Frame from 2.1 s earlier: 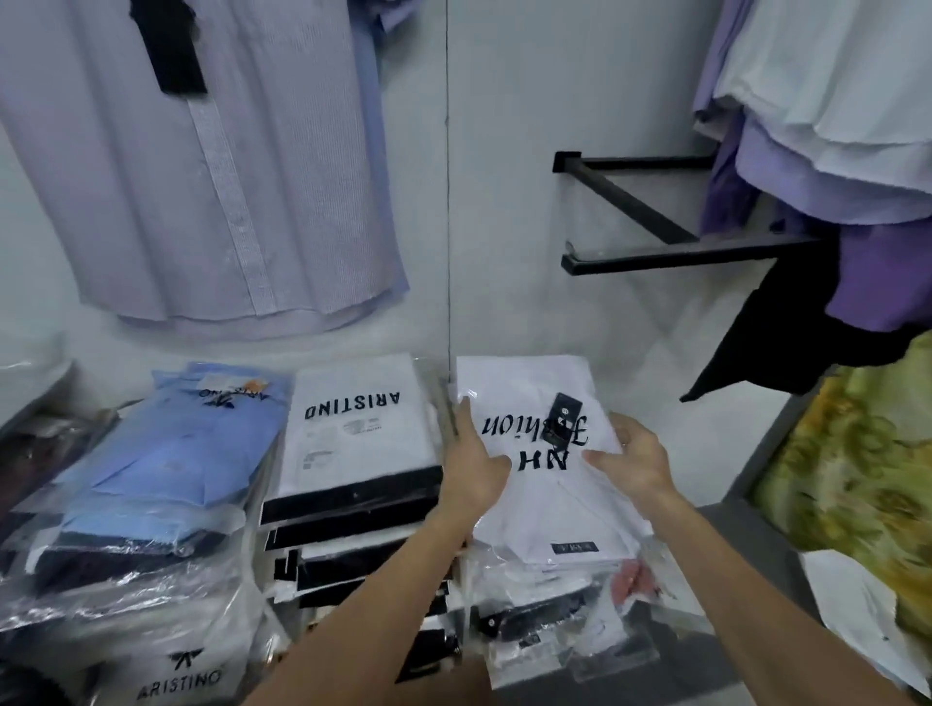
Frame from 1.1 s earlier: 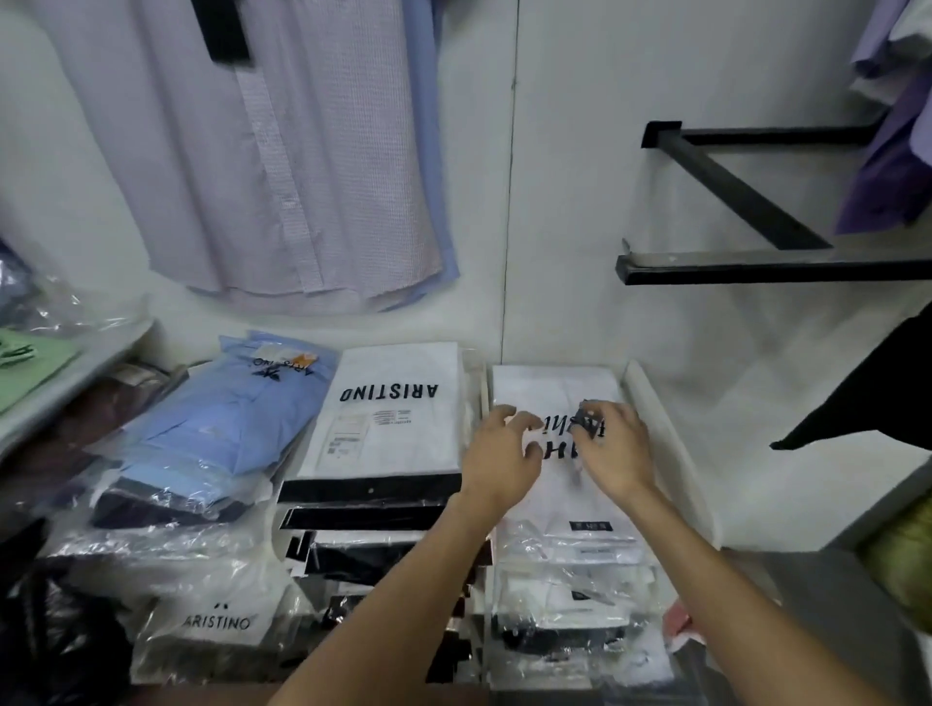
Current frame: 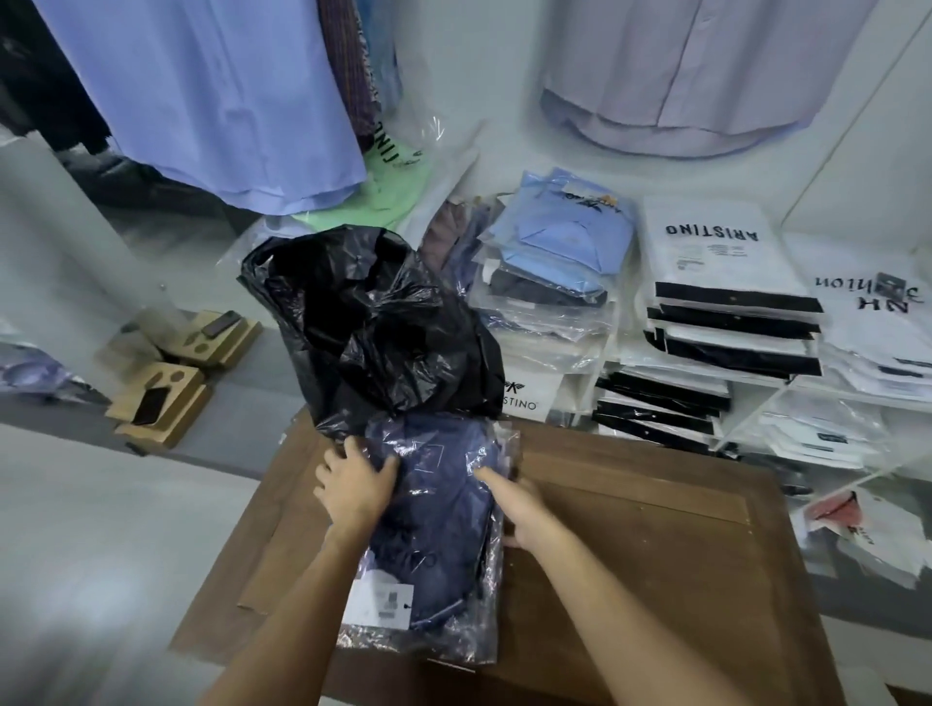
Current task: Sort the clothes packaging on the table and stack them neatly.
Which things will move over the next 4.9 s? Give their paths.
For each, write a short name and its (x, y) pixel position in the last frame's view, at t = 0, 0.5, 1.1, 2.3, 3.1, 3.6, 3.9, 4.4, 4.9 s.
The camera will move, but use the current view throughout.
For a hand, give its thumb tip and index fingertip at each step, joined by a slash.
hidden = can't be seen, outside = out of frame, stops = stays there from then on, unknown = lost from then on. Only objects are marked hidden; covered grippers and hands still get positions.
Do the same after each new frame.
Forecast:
navy Aristino packaged shirts: (430, 531) (497, 537) (638, 550) (671, 559) (656, 567) (660, 554) (650, 498) (613, 294) (573, 202)
left hand: (396, 456)/(359, 452) (472, 462)/(427, 473) (617, 491)/(558, 489) (655, 483)/(606, 482) (620, 512)/(589, 517) (644, 523)/(593, 489) (619, 464)/(576, 438) (584, 260)/(536, 217) (554, 181)/(548, 169)
right hand: (472, 473)/(487, 484) (521, 489)/(533, 494) (657, 515)/(675, 505) (687, 510)/(694, 465) (695, 527)/(709, 511) (670, 512)/(667, 516) (663, 492)/(657, 449) (629, 296)/(649, 283) (592, 186)/(639, 175)

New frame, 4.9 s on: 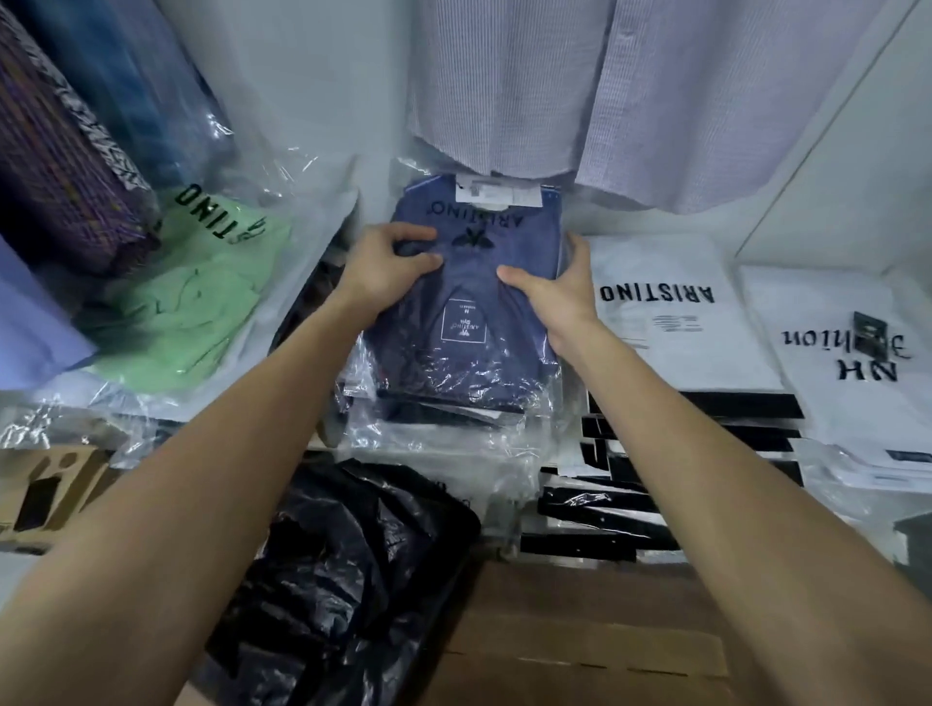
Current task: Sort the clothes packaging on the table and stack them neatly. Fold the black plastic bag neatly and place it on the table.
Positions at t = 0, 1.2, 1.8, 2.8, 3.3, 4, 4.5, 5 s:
navy Aristino packaged shirts: (466, 296) (457, 325) stops
black plastic bag: (335, 582) (335, 582) (338, 705) outside outside outside outside outside
left hand: (441, 259)/(434, 238) (256, 425)/(265, 413) (315, 621)/(265, 517) (218, 542)/(232, 513) (202, 523)/(198, 484) (173, 492)/(156, 439) outside/(327, 684) (357, 646)/(355, 650)
right hand: (492, 266)/(558, 233) (329, 484)/(334, 454) (474, 643)/(480, 577) outside/(506, 662) (544, 642)/(540, 625) (605, 537)/(617, 546) (596, 633)/(599, 600) outside/(548, 689)

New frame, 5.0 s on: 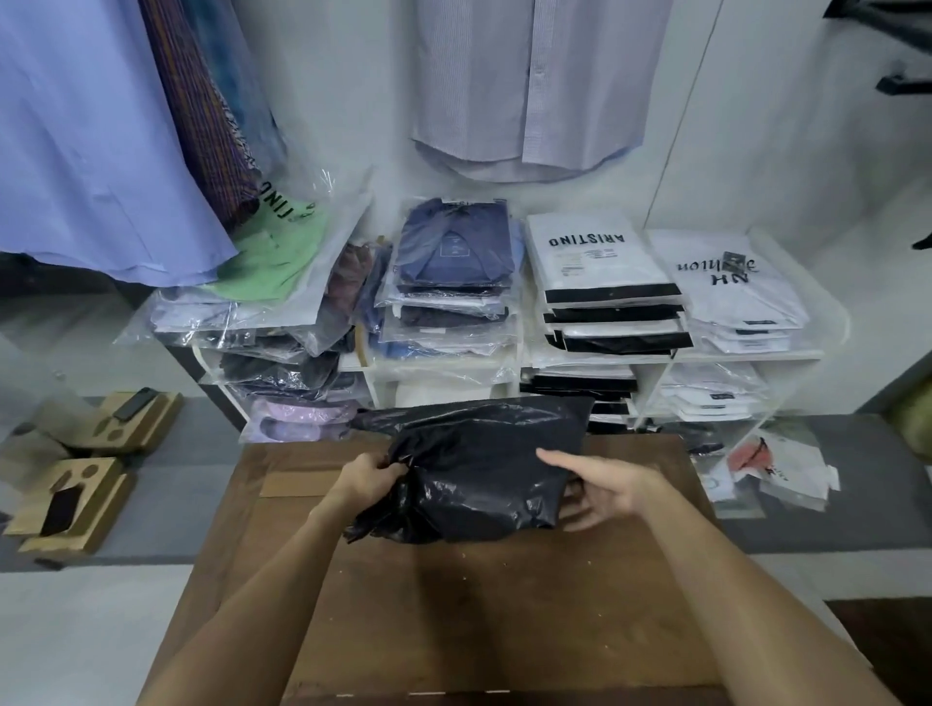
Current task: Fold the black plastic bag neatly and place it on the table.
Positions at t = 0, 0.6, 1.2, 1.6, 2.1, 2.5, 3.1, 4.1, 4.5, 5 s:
black plastic bag: (473, 473) (469, 398) (460, 383) (456, 387) (452, 403) (427, 420) (393, 368) (457, 487) (448, 430) (437, 404)
left hand: (404, 466)/(402, 473) (408, 427)/(400, 414) (356, 342)/(357, 346) (315, 341)/(306, 324) (267, 364)/(284, 339) (261, 363)/(277, 351) (223, 240)/(224, 221) (380, 470)/(357, 430) (361, 453)/(366, 395) (326, 364)/(331, 362)
right hand: (532, 461)/(537, 476) (538, 387)/(546, 340) (572, 356)/(585, 341) (617, 356)/(604, 351) (620, 355)/(620, 346) (566, 402)/(570, 329) (479, 328)/(489, 354) (540, 463)/(537, 472) (538, 429)/(532, 410) (576, 352)/(579, 356)

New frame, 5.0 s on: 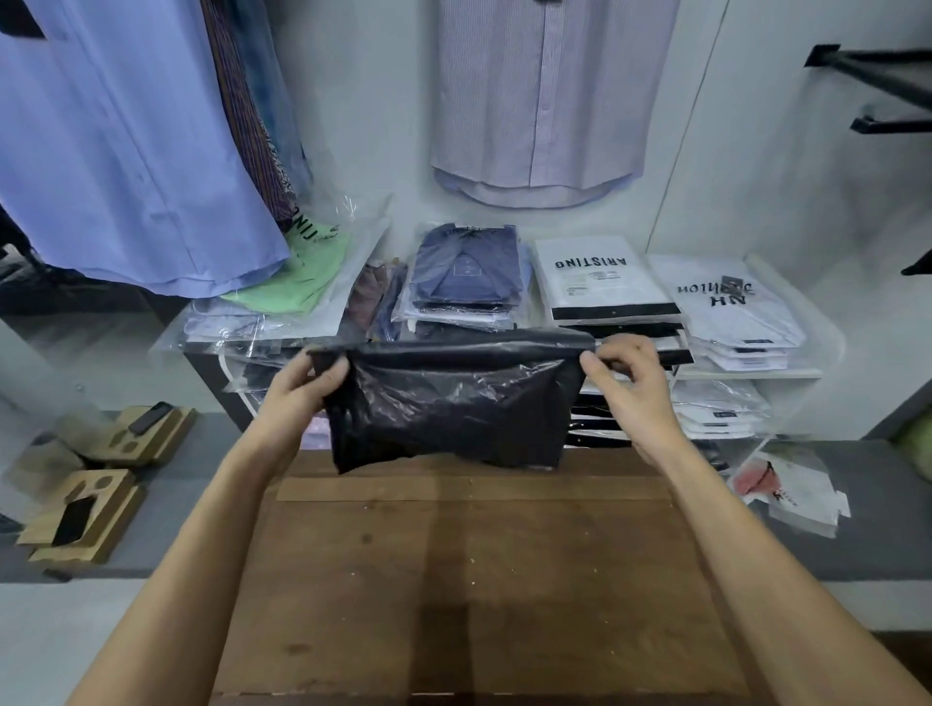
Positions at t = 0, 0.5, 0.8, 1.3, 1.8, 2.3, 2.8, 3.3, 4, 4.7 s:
black plastic bag: (454, 400) (489, 491) (494, 503) (505, 512) (505, 519) (503, 514) (507, 517) (506, 518) (519, 529) (473, 538)
left hand: (352, 366)/(357, 364) (409, 454)/(374, 472) (421, 495)/(412, 510) (424, 534)/(421, 541) (430, 553)/(428, 556) (490, 513)/(477, 465) (503, 515)/(491, 475) (490, 507)/(478, 480) (543, 549)/(514, 492) (448, 448)/(457, 485)
right hand: (581, 359)/(584, 362) (530, 473)/(582, 435) (551, 517)/(578, 485) (583, 520)/(594, 499) (581, 543)/(598, 536) (518, 500)/(505, 464) (501, 504)/(504, 484) (516, 501)/(521, 473) (555, 512)/(579, 505) (457, 502)/(478, 467)

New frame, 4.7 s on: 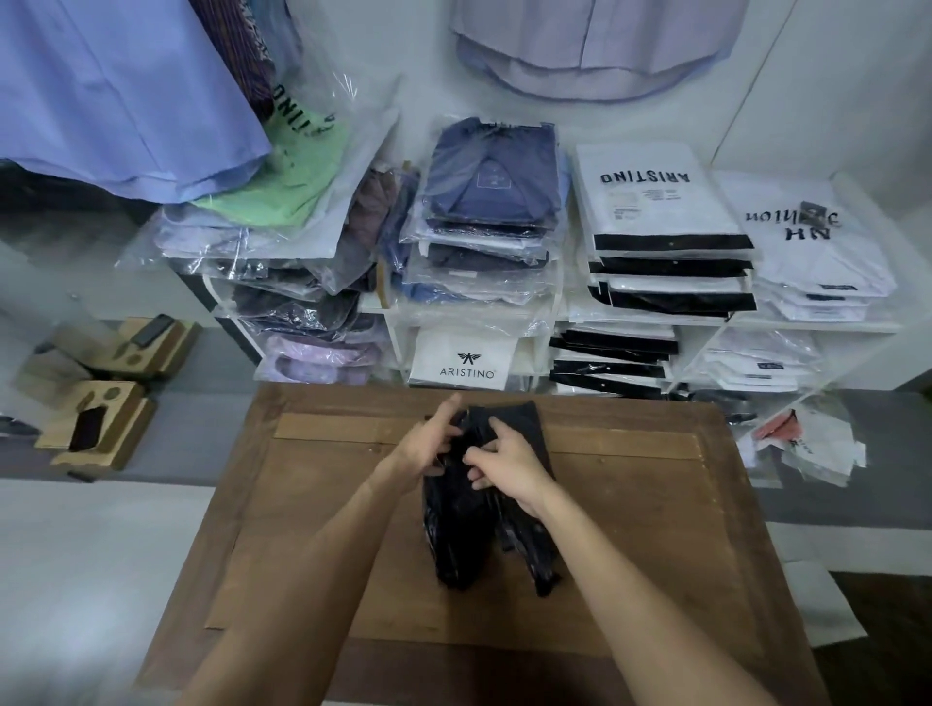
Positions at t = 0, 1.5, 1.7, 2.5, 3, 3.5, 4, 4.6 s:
black plastic bag: (485, 492) (478, 483) (473, 487) (467, 490) (462, 487) (472, 489) (347, 460) (313, 468)
left hand: (462, 397)/(469, 433) (442, 439)/(453, 439) (438, 437)/(452, 438) (440, 476)/(433, 422) (451, 476)/(440, 434) (444, 485)/(442, 452) (310, 450)/(317, 420) (290, 460)/(289, 432)
right hand: (469, 456)/(493, 416) (494, 394)/(483, 377) (482, 411)/(490, 419) (463, 481)/(456, 448) (462, 481)/(458, 442) (507, 464)/(530, 441) (386, 443)/(378, 426) (348, 471)/(357, 432)

